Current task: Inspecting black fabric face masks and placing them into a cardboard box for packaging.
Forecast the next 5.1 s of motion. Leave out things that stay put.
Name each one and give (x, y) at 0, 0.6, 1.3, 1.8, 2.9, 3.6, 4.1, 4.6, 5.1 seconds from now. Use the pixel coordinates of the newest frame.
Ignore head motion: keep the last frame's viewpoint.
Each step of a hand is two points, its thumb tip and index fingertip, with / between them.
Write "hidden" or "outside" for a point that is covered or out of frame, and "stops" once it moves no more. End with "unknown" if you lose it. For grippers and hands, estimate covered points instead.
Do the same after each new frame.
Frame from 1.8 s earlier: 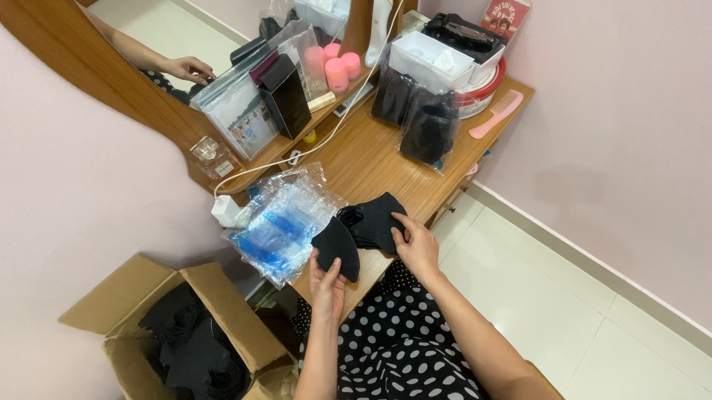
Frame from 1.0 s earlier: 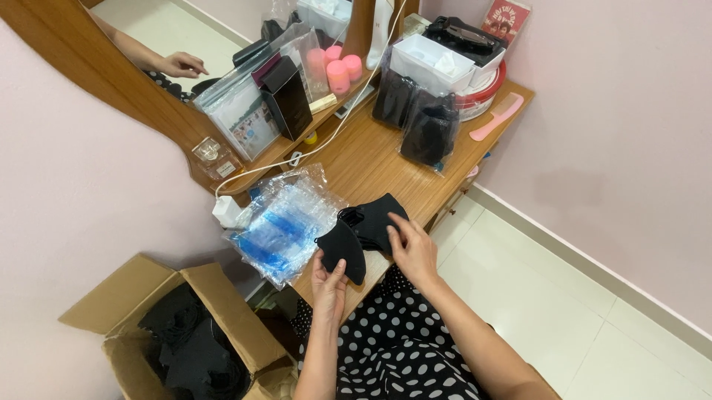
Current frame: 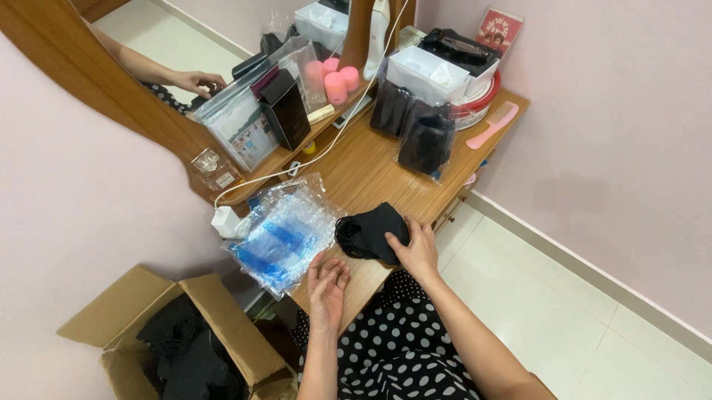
stack of black face masks: (373, 236) (387, 257) (377, 254) (378, 251) (376, 252) (381, 246) (380, 249) (373, 248) (374, 247)
left hand: (332, 274)/(323, 254) (369, 253)/(357, 221) (368, 272)/(362, 232) (364, 269)/(361, 231) (362, 274)/(360, 230) (363, 264)/(362, 231) (363, 269)/(366, 239) (370, 270)/(310, 250) (368, 276)/(301, 263)
right hand: (387, 233)/(406, 216) (393, 257)/(410, 242) (373, 265)/(378, 236) (371, 262)/(374, 232) (374, 266)/(374, 237) (367, 257)/(376, 233) (376, 263)/(376, 241) (379, 256)/(381, 241) (379, 259)/(384, 242)

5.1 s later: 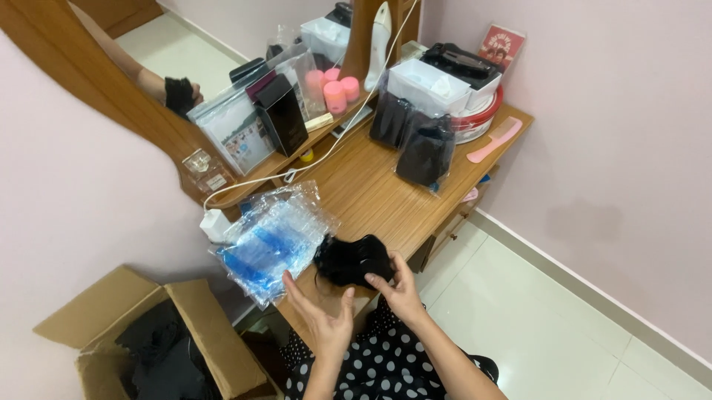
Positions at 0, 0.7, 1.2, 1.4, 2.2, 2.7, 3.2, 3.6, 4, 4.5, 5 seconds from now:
stack of black face masks: (354, 261) (345, 288) (363, 279) (365, 279) (342, 304) (314, 288) (314, 283) (366, 271) (397, 266) (378, 282) (368, 286)
clear plastic bag with blue strip: hidden hidden (275, 242) (275, 243) (281, 247) (278, 239) (272, 241) (281, 258) (325, 276) (322, 284) (326, 274)
left hand: (352, 292)/(284, 275) (313, 284)/(344, 268) (289, 257)/(262, 244) (286, 265)/(280, 256) (290, 264)/(291, 255) (282, 254)/(283, 246) (221, 250)/(226, 240) (281, 302)/(286, 283) (335, 295)/(327, 287) (339, 285)/(338, 286) (354, 297)/(355, 291)
right hand: (367, 275)/(373, 257) (355, 289)/(349, 274) (372, 276)/(369, 269) (373, 274)/(369, 267) (339, 300)/(343, 267) (308, 279)/(307, 247) (310, 271)/(317, 245) (371, 265)/(360, 243) (404, 262)/(405, 249) (378, 278)/(383, 259) (370, 283)/(367, 261)

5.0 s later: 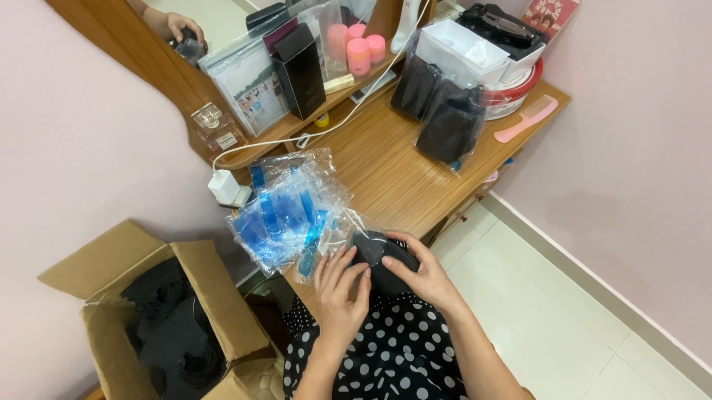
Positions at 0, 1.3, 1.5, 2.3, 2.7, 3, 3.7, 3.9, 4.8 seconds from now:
stack of black face masks: (382, 262) (394, 266) (379, 293) (396, 223) (404, 144) (396, 103) stops
clear plastic bag with blue strip: (339, 247) (389, 264) (379, 295) (398, 219) (408, 140) (398, 97) stops
left hand: (367, 272)/(369, 266) (343, 271)/(360, 257) (352, 300)/(360, 253) (345, 261)/(322, 233) (352, 263)/(346, 243) (348, 258)/(347, 242) (349, 259)/(352, 246) (297, 279)/(300, 271) (133, 280)/(123, 300)
right hand: (385, 259)/(383, 236) (400, 266)/(402, 246) (382, 290)/(378, 270) (386, 243)/(408, 210) (397, 151)/(423, 130) (390, 111)/(423, 84) (356, 217)/(365, 188) (366, 208)/(374, 188) (371, 211)/(369, 197)

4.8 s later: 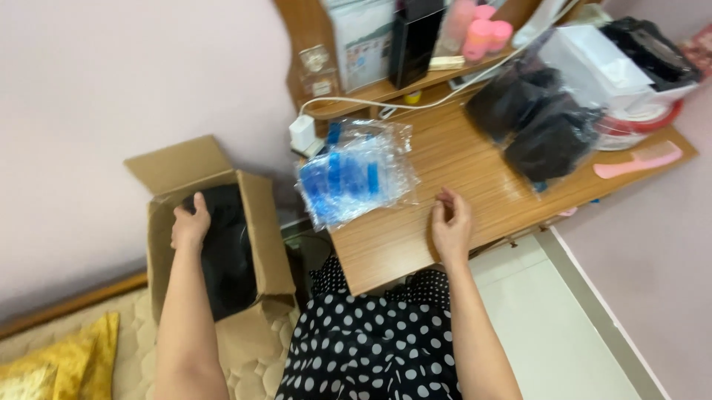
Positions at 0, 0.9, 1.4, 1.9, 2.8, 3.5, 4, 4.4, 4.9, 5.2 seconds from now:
stack of black face masks: (207, 209) (176, 193) (401, 225) (411, 231) (420, 213) (406, 219) (399, 219) (393, 223) (394, 216) (397, 216)
black fabric face mask: hidden hidden hidden hidden hidden hidden (455, 213) (481, 210) (490, 213) (490, 210)
left hand: (197, 194)/(182, 209) (174, 195)/(155, 195) (394, 234)/(402, 205) (410, 250)/(412, 207) (419, 236)/(421, 220) (411, 239)/(409, 223) (408, 235)/(401, 223) (404, 235)/(400, 214) (395, 232)/(398, 219) (401, 231)/(403, 216)
right hand: (438, 204)/(441, 189) (441, 205)/(441, 191) (400, 255)/(430, 197) (415, 255)/(426, 214) (431, 228)/(443, 211) (425, 240)/(456, 214) (418, 240)/(420, 236) (450, 234)/(452, 228) (472, 228)/(492, 215) (466, 237)/(483, 224)

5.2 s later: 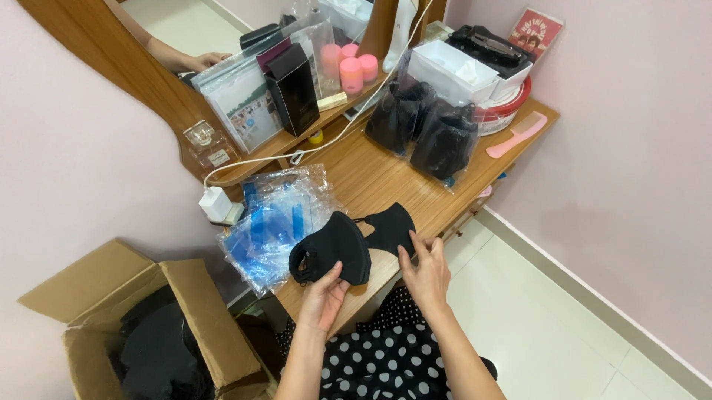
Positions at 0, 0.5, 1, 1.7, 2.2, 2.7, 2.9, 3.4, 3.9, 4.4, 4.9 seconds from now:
black fabric face mask: hidden hidden hidden hidden (344, 242) (368, 230) (386, 224) stops
right hand: (400, 249)/(411, 232) (393, 251)/(400, 232) (357, 266)/(364, 237) (360, 265)/(365, 237) (347, 276)/(344, 273) (388, 239)/(393, 232) (404, 235)/(409, 230) (402, 241)/(412, 228) (402, 241)/(406, 230) (374, 252)/(372, 235) (347, 273)/(349, 261)

